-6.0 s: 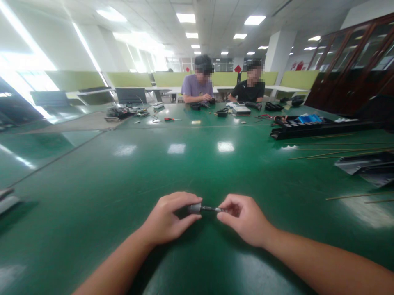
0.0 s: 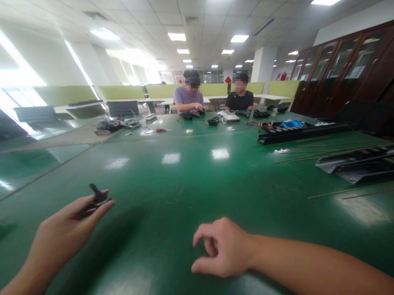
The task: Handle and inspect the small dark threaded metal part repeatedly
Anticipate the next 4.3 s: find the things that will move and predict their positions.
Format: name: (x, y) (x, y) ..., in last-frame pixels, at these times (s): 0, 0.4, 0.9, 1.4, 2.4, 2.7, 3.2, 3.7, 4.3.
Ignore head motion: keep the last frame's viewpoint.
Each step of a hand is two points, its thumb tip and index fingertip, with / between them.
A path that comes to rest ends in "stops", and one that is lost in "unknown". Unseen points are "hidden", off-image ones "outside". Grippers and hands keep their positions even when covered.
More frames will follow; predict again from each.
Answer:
small dark threaded metal part: (98, 197) (199, 215) (198, 229) (197, 228) (200, 231) (199, 231) (197, 231) stops
left hand: (120, 201)/(114, 192) (195, 221)/(203, 211) (193, 231)/(199, 224) (193, 233)/(200, 224) (195, 235)/(202, 227) (196, 235)/(202, 227) (194, 234)/(201, 227) stops
right hand: (194, 272)/(197, 248) (213, 229)/(209, 198) (204, 252)/(204, 220) (210, 241)/(203, 222) (203, 236)/(202, 236) (203, 235)/(202, 236) stops

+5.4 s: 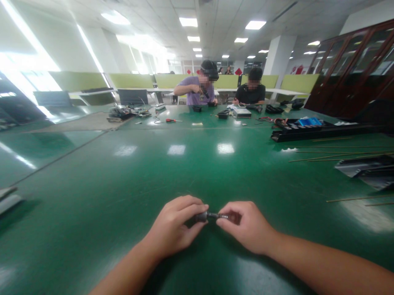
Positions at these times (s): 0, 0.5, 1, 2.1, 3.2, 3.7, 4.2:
small dark threaded metal part: (206, 216) (204, 214) (203, 213) (201, 210) hidden hidden hidden
left hand: (203, 219)/(209, 211) (202, 218)/(208, 210) (201, 217)/(206, 209) (198, 213)/(203, 206) unknown
right hand: (219, 221)/(219, 224) (219, 220)/(220, 223) (219, 219)/(220, 221) (220, 218)/(221, 221) (220, 218)/(221, 219) (212, 212)/(215, 212) (213, 203)/(215, 205)

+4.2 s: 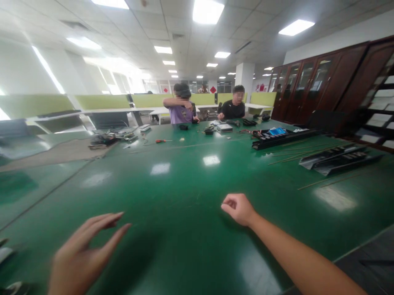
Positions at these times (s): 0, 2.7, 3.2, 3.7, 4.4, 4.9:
small dark threaded metal part: hidden (158, 204) (212, 215) (217, 219) (220, 220) (220, 221)
right hand: (221, 207)/(223, 209) (227, 219)/(229, 219) (230, 218)/(223, 210) (228, 226)/(222, 216) (228, 222)/(223, 219) (226, 225)/(224, 224)

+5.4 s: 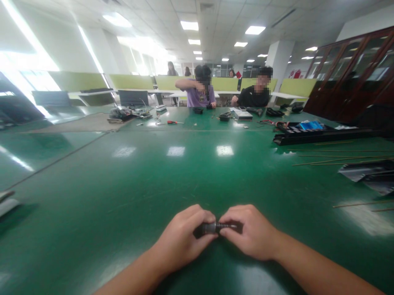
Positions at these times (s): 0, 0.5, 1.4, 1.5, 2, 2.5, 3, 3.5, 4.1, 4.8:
small dark threaded metal part: (214, 228) (214, 227) (214, 227) (214, 226) (213, 225) (212, 223) (212, 222) (211, 221) (210, 220) (208, 219)
left hand: (213, 233)/(214, 226) (211, 233)/(214, 226) (212, 232)/(214, 226) (211, 233)/(213, 226) (212, 230)/(213, 224) (210, 228)/(211, 221) (210, 227)/(211, 220) (209, 227)/(210, 219) (208, 224)/(209, 217) (206, 223)/(207, 216)
right hand: (222, 233)/(220, 231) (222, 233)/(220, 232) (222, 233)/(222, 233) (223, 232)/(222, 232) (223, 230)/(222, 229) (223, 229)/(224, 228) (224, 226)/(225, 227) (225, 226)/(226, 226) stops

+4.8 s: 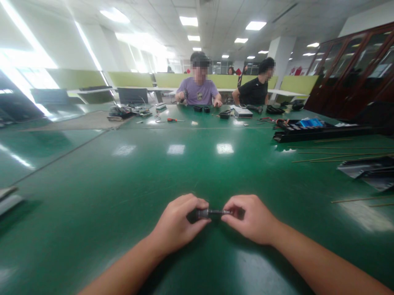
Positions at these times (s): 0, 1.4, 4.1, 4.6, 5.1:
right hand: (224, 218)/(225, 218) (225, 218)/(226, 217) (219, 239)/(213, 229) (219, 226)/(217, 219) (219, 228)/(217, 221)

